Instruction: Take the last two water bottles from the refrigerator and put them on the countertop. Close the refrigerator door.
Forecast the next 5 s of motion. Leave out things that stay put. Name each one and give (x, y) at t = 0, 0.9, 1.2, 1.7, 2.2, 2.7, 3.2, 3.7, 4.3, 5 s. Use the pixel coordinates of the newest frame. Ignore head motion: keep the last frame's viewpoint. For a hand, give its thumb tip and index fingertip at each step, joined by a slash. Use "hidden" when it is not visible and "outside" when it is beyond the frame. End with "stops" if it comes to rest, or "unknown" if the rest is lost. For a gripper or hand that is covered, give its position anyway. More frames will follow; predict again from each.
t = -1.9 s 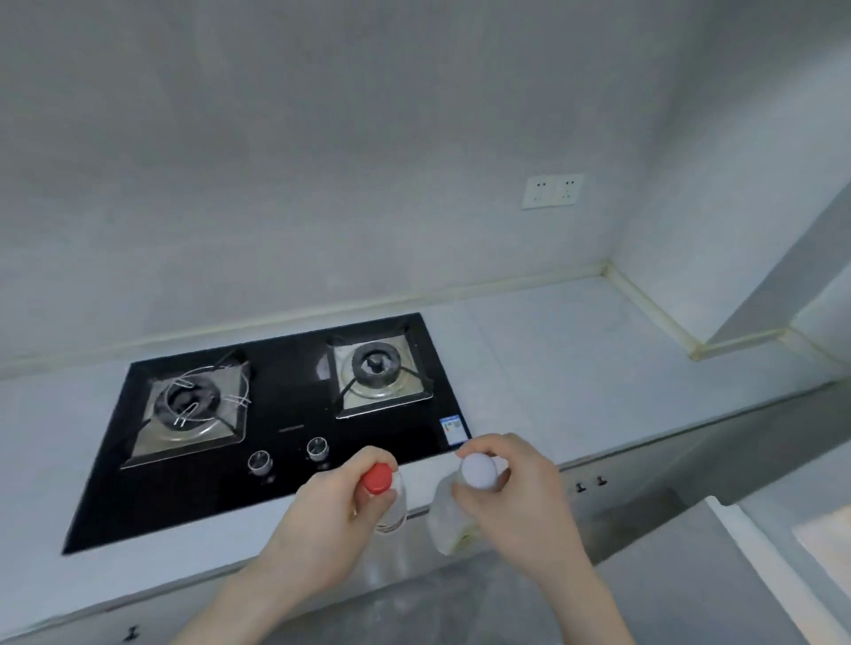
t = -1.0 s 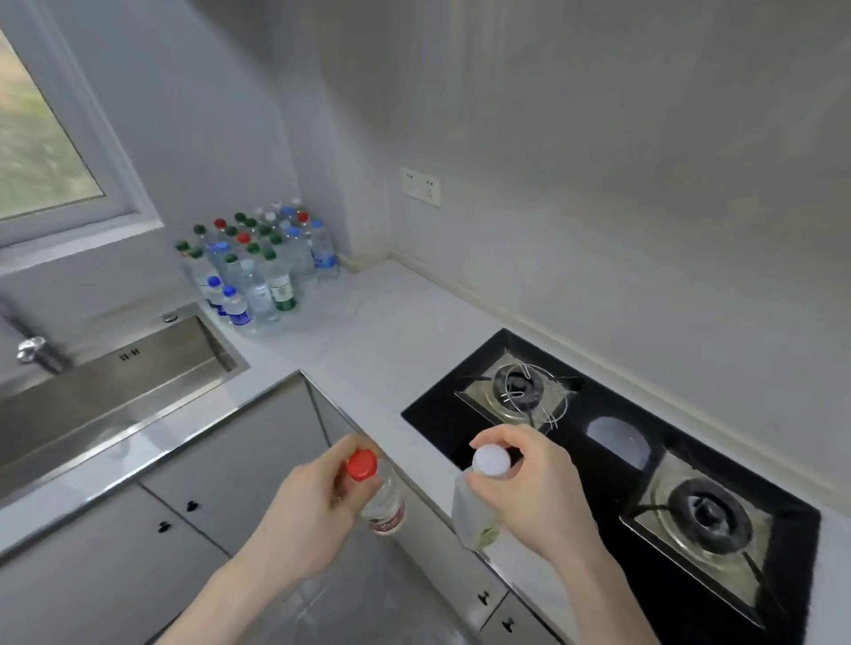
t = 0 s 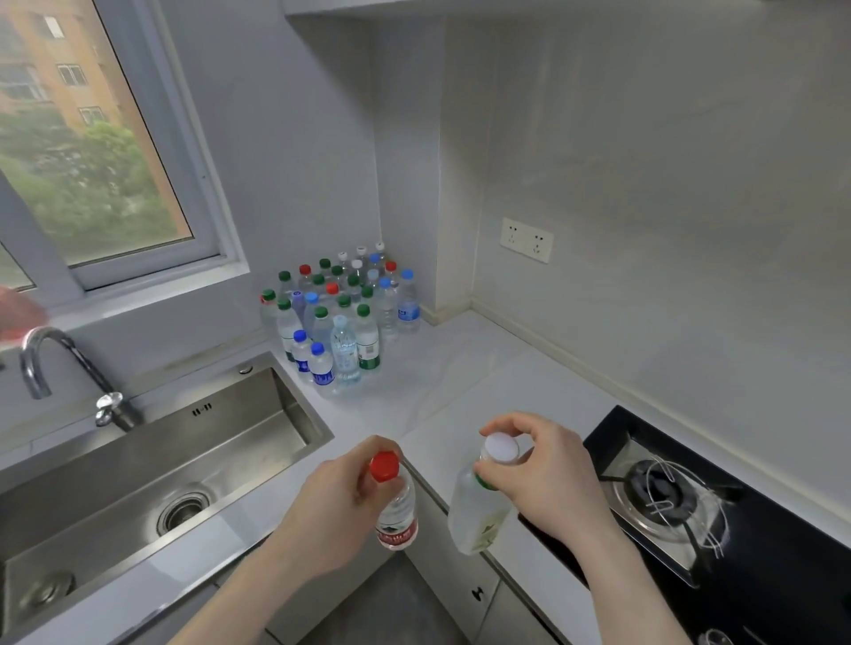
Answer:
clear water bottle with red cap and red label: (392, 503) (405, 345) (400, 325) (391, 315) (382, 306) (382, 298) (381, 293) (376, 294) (376, 294) hidden
clear bottle with white cap and pale label: (483, 496) (469, 338) (453, 317) (429, 305) (418, 298) (403, 296) (394, 299) (388, 289) (389, 283) hidden
left hand: (396, 475)/(399, 465) (411, 332)/(407, 328) (410, 314)/(402, 310) (400, 307)/(395, 302) (388, 297)/(383, 293) (380, 307)/(386, 292) (377, 309)/(385, 291) (372, 309)/(384, 286) (388, 319)/(407, 302) (629, 553)/(701, 563)
right hand: (479, 471)/(487, 443) (462, 337)/(465, 319) (449, 321)/(452, 305) (433, 310)/(434, 298) (424, 302)/(424, 291) (412, 299)/(409, 291) (400, 298)/(393, 293) (411, 302)/(397, 284) (444, 325)/(446, 301) outside/(745, 633)

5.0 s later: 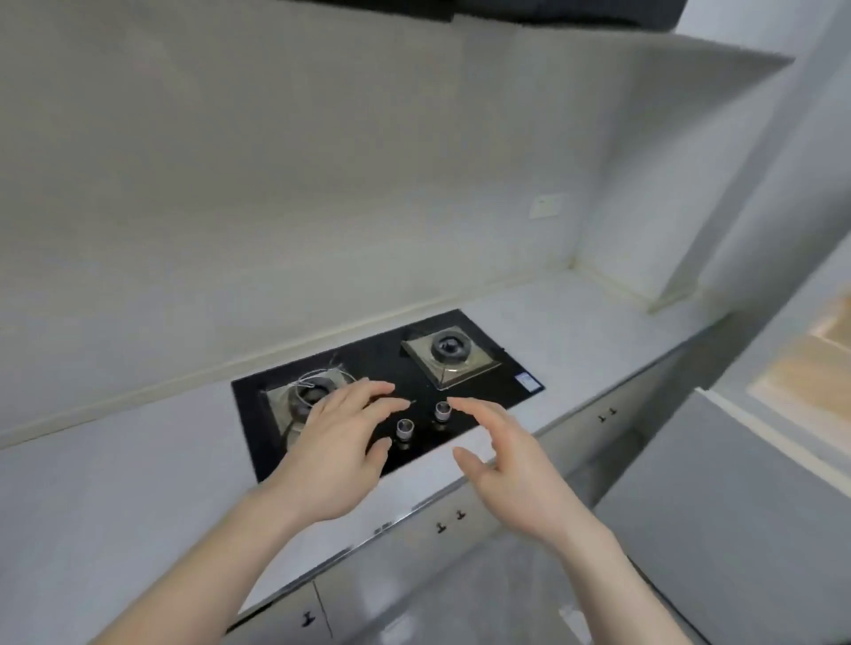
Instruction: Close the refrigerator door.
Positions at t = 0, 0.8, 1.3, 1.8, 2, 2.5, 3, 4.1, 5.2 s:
left hand: (397, 434)/(419, 394) (773, 431)/(814, 412) outside outside outside outside outside outside outside
right hand: (469, 448)/(458, 397) outside outside outside outside unknown

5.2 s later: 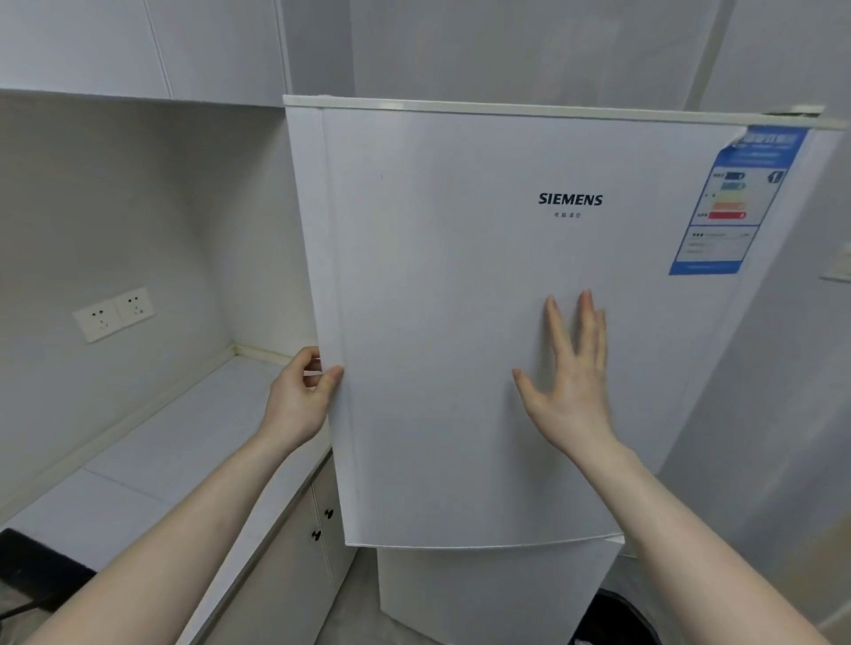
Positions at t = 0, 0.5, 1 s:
white upper refrigerator door: (525, 326) (527, 307) (532, 306)
left hand: (336, 365)/(336, 359) (355, 323)/(354, 323) (369, 306)/(371, 302)
right hand: (521, 371)/(557, 300) (490, 344)/(538, 286) (488, 336)/(534, 283)

